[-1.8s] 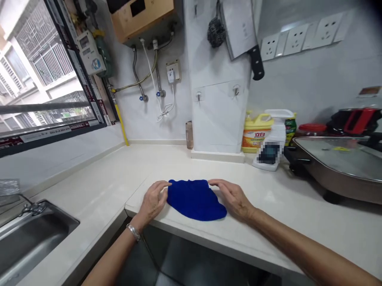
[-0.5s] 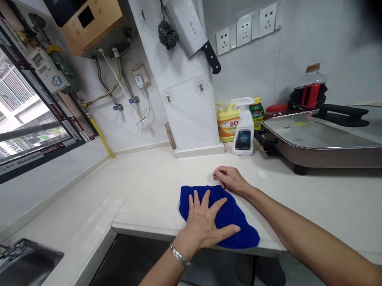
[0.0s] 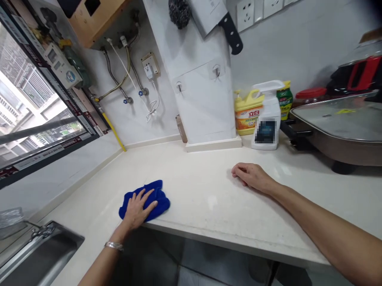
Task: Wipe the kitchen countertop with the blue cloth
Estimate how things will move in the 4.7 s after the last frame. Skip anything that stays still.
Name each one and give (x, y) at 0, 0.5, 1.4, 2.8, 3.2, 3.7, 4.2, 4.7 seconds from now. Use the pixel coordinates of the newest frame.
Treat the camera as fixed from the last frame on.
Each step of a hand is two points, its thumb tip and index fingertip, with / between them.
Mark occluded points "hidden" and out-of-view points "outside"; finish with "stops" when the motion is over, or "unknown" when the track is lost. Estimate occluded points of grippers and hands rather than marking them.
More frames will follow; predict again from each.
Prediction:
blue cloth: (145, 202) (97, 214) (195, 182) (171, 174) (182, 158) (173, 178) (184, 182) (194, 183)
left hand: (155, 202)/(153, 191) (112, 201)/(101, 201) (211, 186)/(200, 173) (167, 162)/(166, 157) (160, 138)/(159, 140) (156, 159)/(155, 158) (159, 162)/(156, 163) (200, 188)/(195, 178)

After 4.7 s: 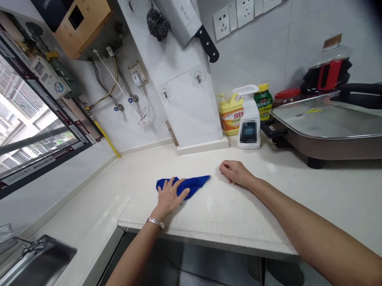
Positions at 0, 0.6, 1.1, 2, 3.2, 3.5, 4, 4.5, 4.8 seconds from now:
blue cloth: (184, 187) (220, 204) (178, 172) (164, 158) (193, 176) (212, 188) (230, 214) (195, 217) (168, 211)
left hand: (189, 191)/(185, 181) (221, 210)/(220, 194) (180, 171)/(177, 168) (169, 154)/(165, 156) (198, 179)/(194, 173) (220, 196)/(215, 183) (238, 229)/(234, 208) (192, 228)/(195, 212) (164, 217)/(167, 206)

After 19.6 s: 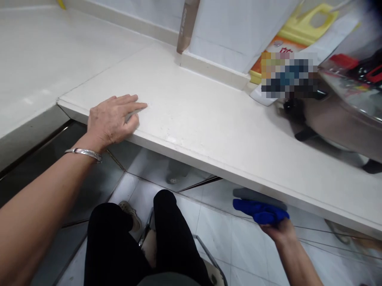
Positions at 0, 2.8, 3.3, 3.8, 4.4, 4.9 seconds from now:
blue cloth: (263, 211) hidden (208, 196) (205, 182) (164, 166) hidden
left hand: (136, 117)/(146, 106) (130, 116)/(142, 107) (130, 115)/(142, 109) (130, 116)/(142, 109) (130, 117)/(142, 110) (131, 119)/(141, 116)

